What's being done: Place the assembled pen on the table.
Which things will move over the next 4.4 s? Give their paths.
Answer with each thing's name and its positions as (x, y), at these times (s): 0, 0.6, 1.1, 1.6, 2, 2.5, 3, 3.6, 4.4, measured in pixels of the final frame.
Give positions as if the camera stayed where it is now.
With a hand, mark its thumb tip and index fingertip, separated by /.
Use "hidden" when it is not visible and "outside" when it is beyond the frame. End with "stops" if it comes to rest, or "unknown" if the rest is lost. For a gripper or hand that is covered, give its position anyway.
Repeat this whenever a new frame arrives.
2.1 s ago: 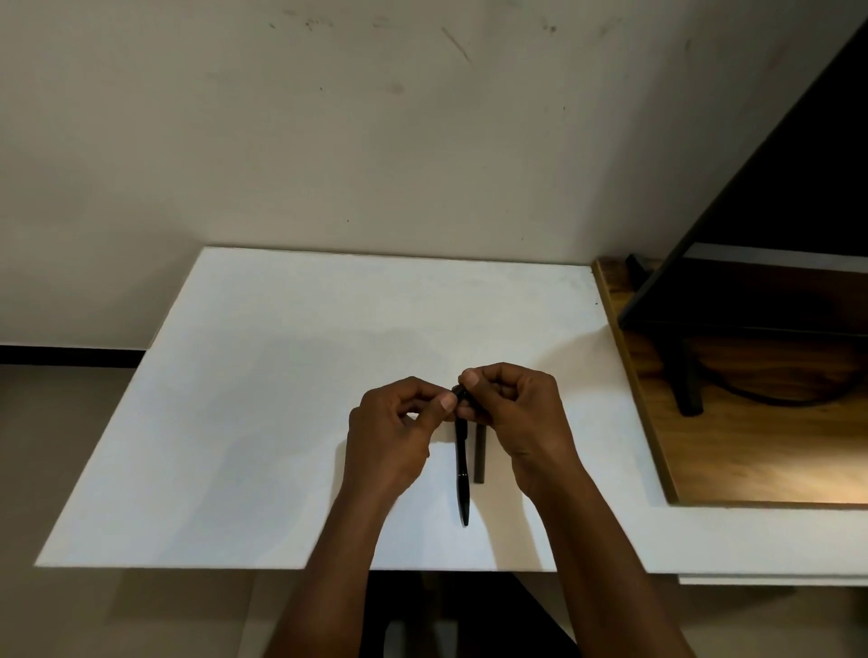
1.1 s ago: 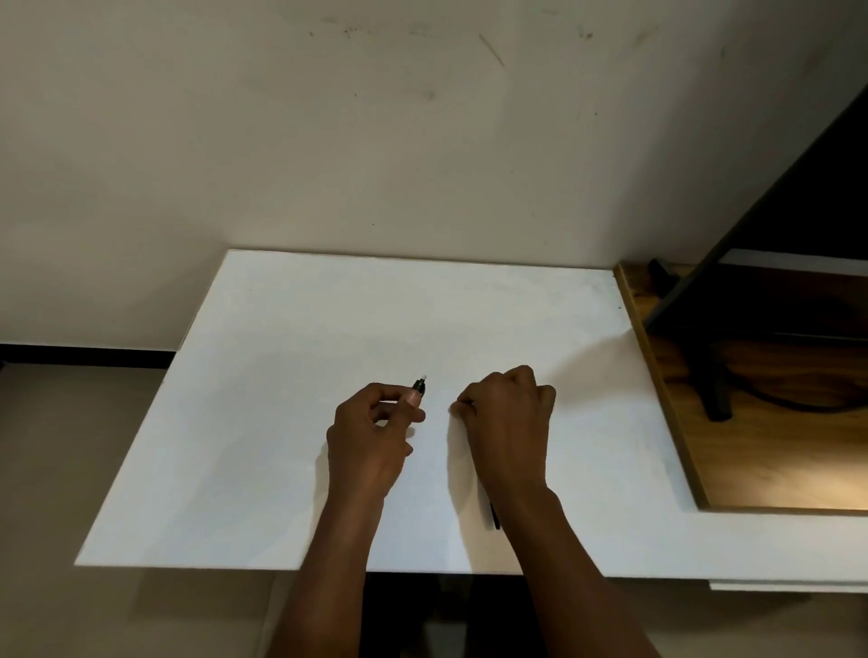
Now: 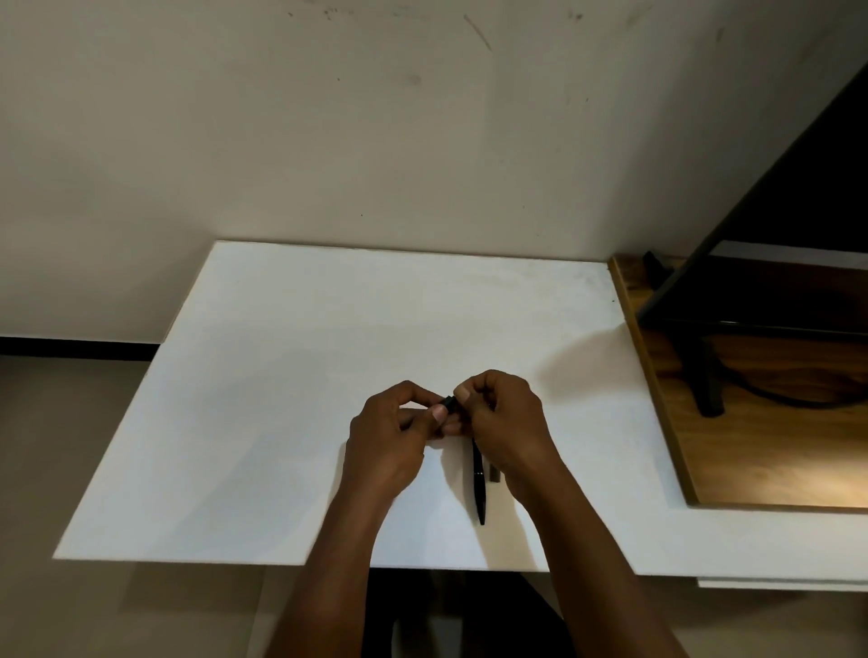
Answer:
black mechanical pencil: (446, 404) (423, 404) (420, 403) (419, 401) (427, 387) (443, 381) (424, 395) (431, 401) (418, 401)
gray pencil lead case: (495, 472) (495, 472) (495, 472) (495, 472) (498, 453) (511, 431) (478, 398) (486, 409) (483, 404)
black lead case cap: hidden hidden hidden (495, 415) (500, 406) (507, 396) (480, 371) (500, 385) (520, 406)
left hand: (440, 404)/(443, 408) (417, 404)/(421, 408) (413, 402)/(416, 406) (412, 404)/(416, 409) (419, 388)/(426, 391) (441, 382)/(456, 393) (467, 389)/(471, 396) (470, 407)/(472, 413) (461, 399)/(461, 407)
right hand: (470, 397)/(459, 402) (449, 423)/(442, 431) (451, 421)/(451, 423) (507, 389)/(502, 386) (488, 412)/(508, 424) (498, 413)/(505, 418) (485, 368)/(475, 375) (500, 380)/(495, 389) (547, 395)/(535, 401)

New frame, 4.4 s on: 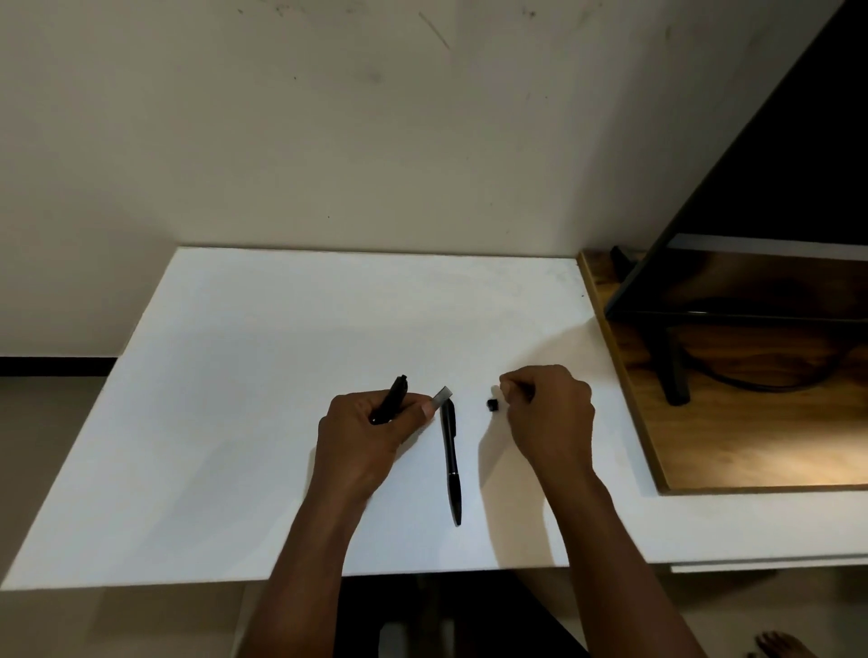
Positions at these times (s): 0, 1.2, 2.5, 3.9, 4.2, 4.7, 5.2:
black mechanical pencil: (388, 404) (368, 383) (373, 404) (381, 408) (393, 412) (381, 400) (413, 387)
gray pencil lead case: (435, 403) (424, 376) (434, 385) (442, 391) (466, 419) (479, 446) (481, 454)
thin pencil lead: hidden hidden (465, 365) hidden hidden hidden (485, 457)
left hand: (431, 400)/(431, 408) (408, 372)/(404, 364) (417, 404)/(421, 405) (426, 410)/(431, 415) (438, 408)/(441, 411) (405, 375)/(422, 390) (415, 390)/(419, 393)
right hand: (518, 392)/(507, 398) (457, 388)/(447, 387) (473, 356)/(470, 359) (464, 382)/(458, 384) (484, 396)/(478, 398) (485, 434)/(486, 428) (486, 428)/(491, 417)

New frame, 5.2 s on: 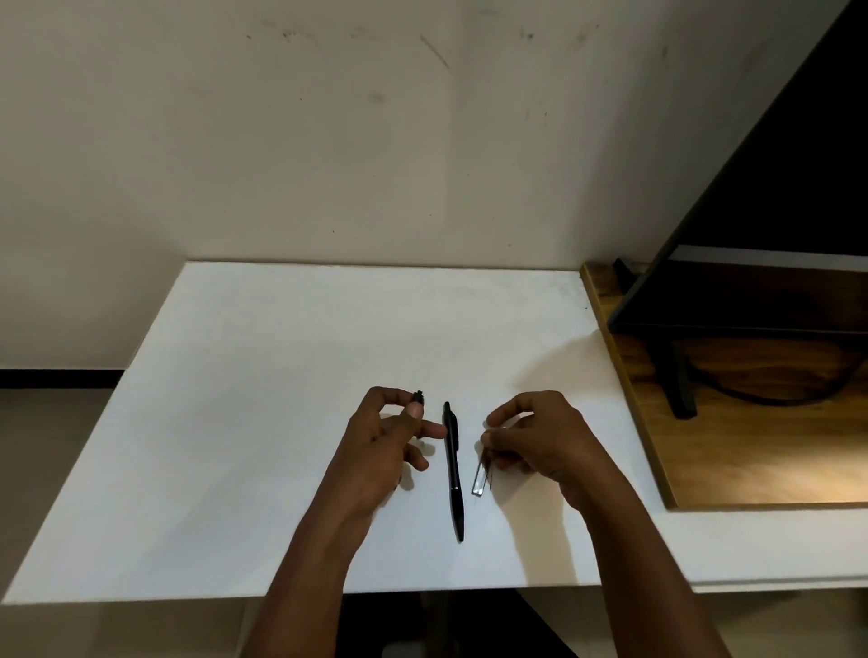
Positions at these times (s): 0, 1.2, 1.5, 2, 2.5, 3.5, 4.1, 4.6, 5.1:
black mechanical pencil: (415, 400) (434, 408) (435, 406) (383, 397) (380, 384) (392, 409) (398, 410) (390, 415) (352, 388)
black pencil push-button cap: (413, 436) (413, 436) (413, 436) (413, 436) (413, 436) (413, 436) (413, 436) (413, 436) (374, 462)
tiny white pencil eraser: (418, 444) (418, 444) (418, 444) (418, 444) (416, 446) (425, 383) hidden hidden (355, 373)
thin pencil lead: (488, 471) (458, 388) (448, 394) hidden hidden hidden hidden hidden hidden
left hand: (417, 403)/(421, 406) (439, 409)/(443, 400) (439, 406)/(445, 395) (389, 388)/(397, 364) (380, 380)/(380, 361) (419, 406)/(419, 386) (415, 410)/(421, 396) (409, 412)/(411, 397) (356, 387)/(363, 361)
right hand: (489, 441)/(494, 430) (476, 365)/(482, 361) (450, 377)/(456, 375) (502, 381)/(496, 367) (418, 426)/(413, 424) (439, 384)/(432, 380) (435, 395)/(429, 394) (425, 400)/(419, 394) (371, 461)/(385, 444)

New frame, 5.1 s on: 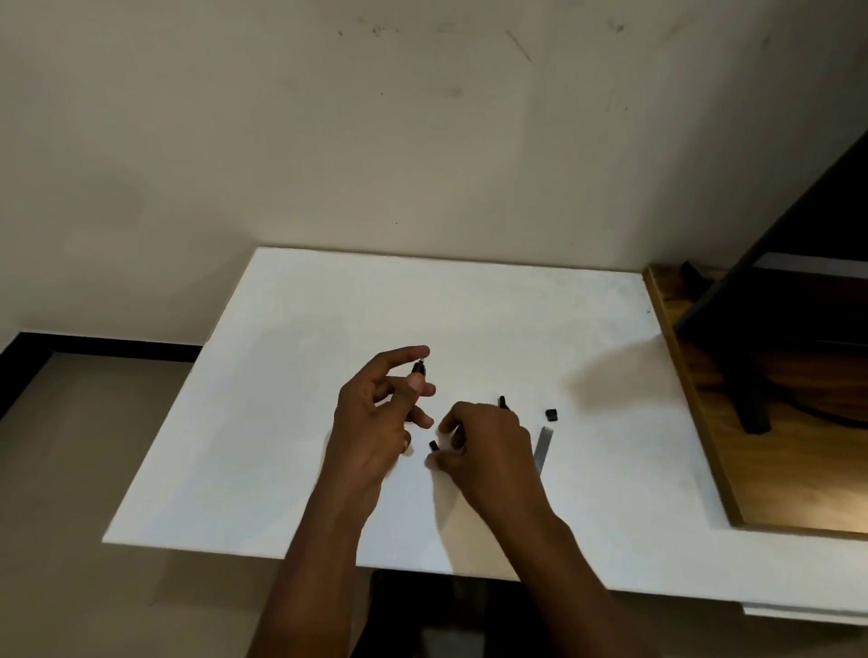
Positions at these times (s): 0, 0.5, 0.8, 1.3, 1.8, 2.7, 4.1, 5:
black mechanical pencil: (416, 373) (429, 382) (445, 402) (440, 406) (442, 404) (454, 401) (606, 397) (601, 397)
black pencil push-button cap: (434, 446) (448, 421) (504, 382) (492, 388) (493, 385) (489, 385) (689, 385) (678, 375)
tiny white pencil eraser: (423, 358) (438, 369) (474, 390) (481, 394) (482, 391) hidden hidden hidden
left hand: (419, 373)/(428, 348) (431, 383)/(428, 360) (466, 405)/(464, 389) (470, 409)/(469, 391) (473, 406)/(471, 388) (485, 400)/(471, 386) (520, 415)/(528, 408) (519, 412)/(526, 408)
right hand: (427, 446)/(440, 431) (457, 423)/(459, 435) (501, 394)/(506, 385) (498, 392)/(496, 382) (503, 387)/(496, 378) (496, 386)/(491, 374) (668, 358)/(666, 384) (656, 351)/(655, 383)

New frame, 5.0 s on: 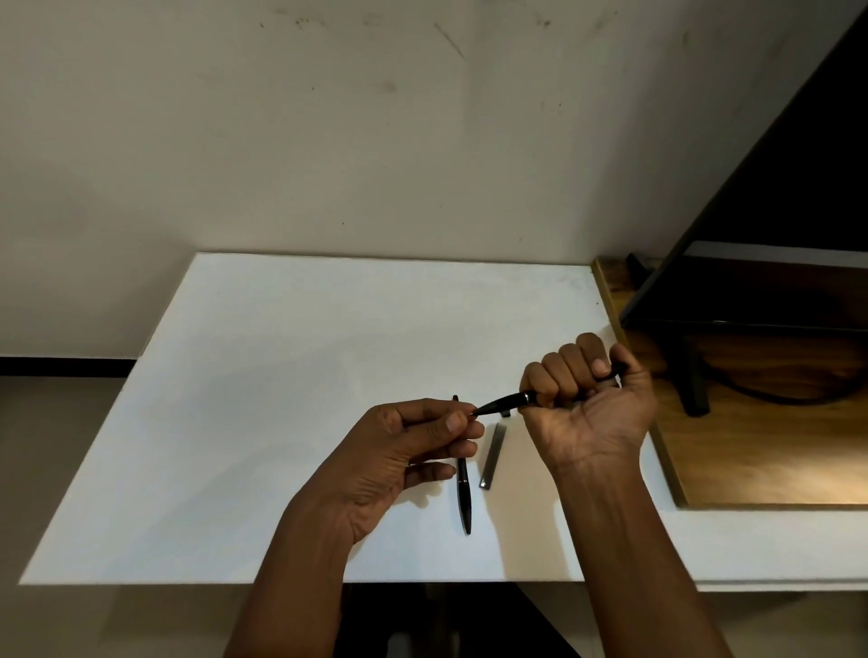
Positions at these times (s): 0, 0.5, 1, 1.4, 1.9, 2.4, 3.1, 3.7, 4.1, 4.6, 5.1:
black mechanical pencil: (547, 393) (546, 395) (536, 386) (499, 398) (437, 451) (420, 460) (420, 468) stops
black mechanical pencil: (462, 468) (462, 468) (462, 468) (462, 468) (462, 468) (461, 464) (482, 425) (546, 402) (542, 402) (537, 397) (473, 426)
black pencil push-button cap: (617, 368) (606, 360) (595, 353) (493, 342) (429, 383) (420, 393) (425, 402) stops
left hand: (467, 414)/(477, 408) (464, 412)/(475, 409) (443, 387)/(465, 398) (400, 397)/(409, 404) (430, 400)/(437, 431) (436, 406)/(421, 428) (423, 402)/(408, 422) (471, 448)/(484, 440) (468, 433)/(486, 433) (469, 435)/(482, 439) (439, 440)/(413, 454)
right hand: (601, 344)/(598, 376) (595, 349)/(597, 377) (598, 338)/(567, 348) (487, 369)/(482, 383) (427, 425)/(446, 448) (446, 432)/(469, 436) (485, 383)/(468, 393) (591, 353)/(588, 389) (589, 350)/(587, 387) (589, 341)/(570, 373) (457, 376)/(466, 403)

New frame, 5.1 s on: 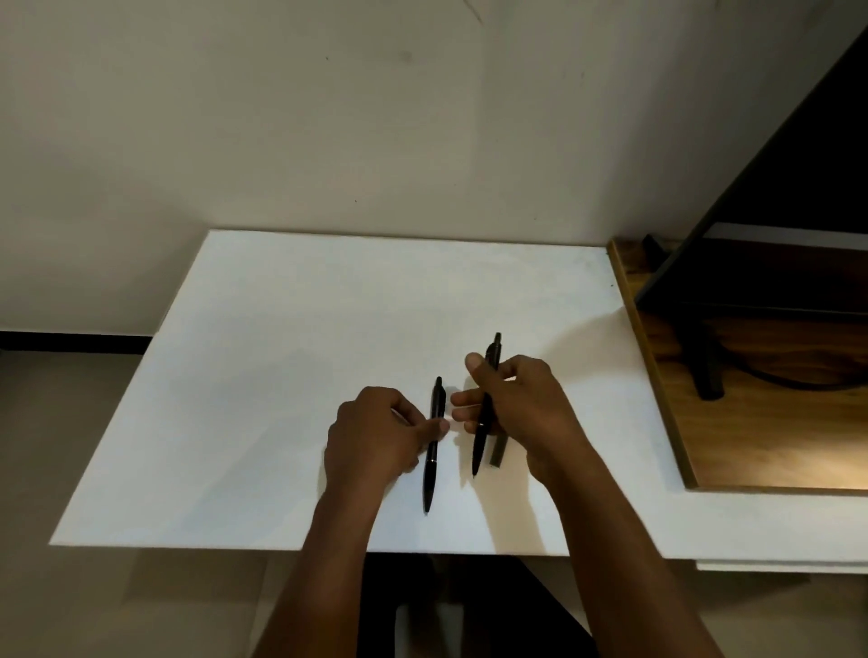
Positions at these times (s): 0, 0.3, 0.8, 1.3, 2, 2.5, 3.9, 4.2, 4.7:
black mechanical pencil: (433, 445) (433, 445) (432, 426) (451, 397) stops
black mechanical pencil: (486, 404) (480, 424) (463, 423) (463, 435) stops
gray pencil lead case: (499, 449) (499, 449) (499, 449) (499, 449) (512, 423) (511, 396) (506, 376) (499, 377) (505, 393)
black lead case cap: hidden hidden hidden hidden (514, 387) hidden (512, 351) (501, 350) (510, 363)
left hand: (450, 418)/(424, 432) (437, 412)/(428, 426) (442, 407)/(425, 412) (439, 401)/(427, 408) (519, 424)/(491, 416) (509, 400)/(485, 402) (494, 390)/(480, 388) (490, 386)/(478, 381) (430, 356)/(436, 383)
right hand: (469, 355)/(478, 382) (451, 375)/(483, 421) (442, 381)/(473, 393) (473, 364)/(487, 381) (516, 393)/(504, 382) (531, 366)/(529, 362) (510, 358)/(505, 351) (493, 360)/(493, 349) (498, 378)/(513, 378)

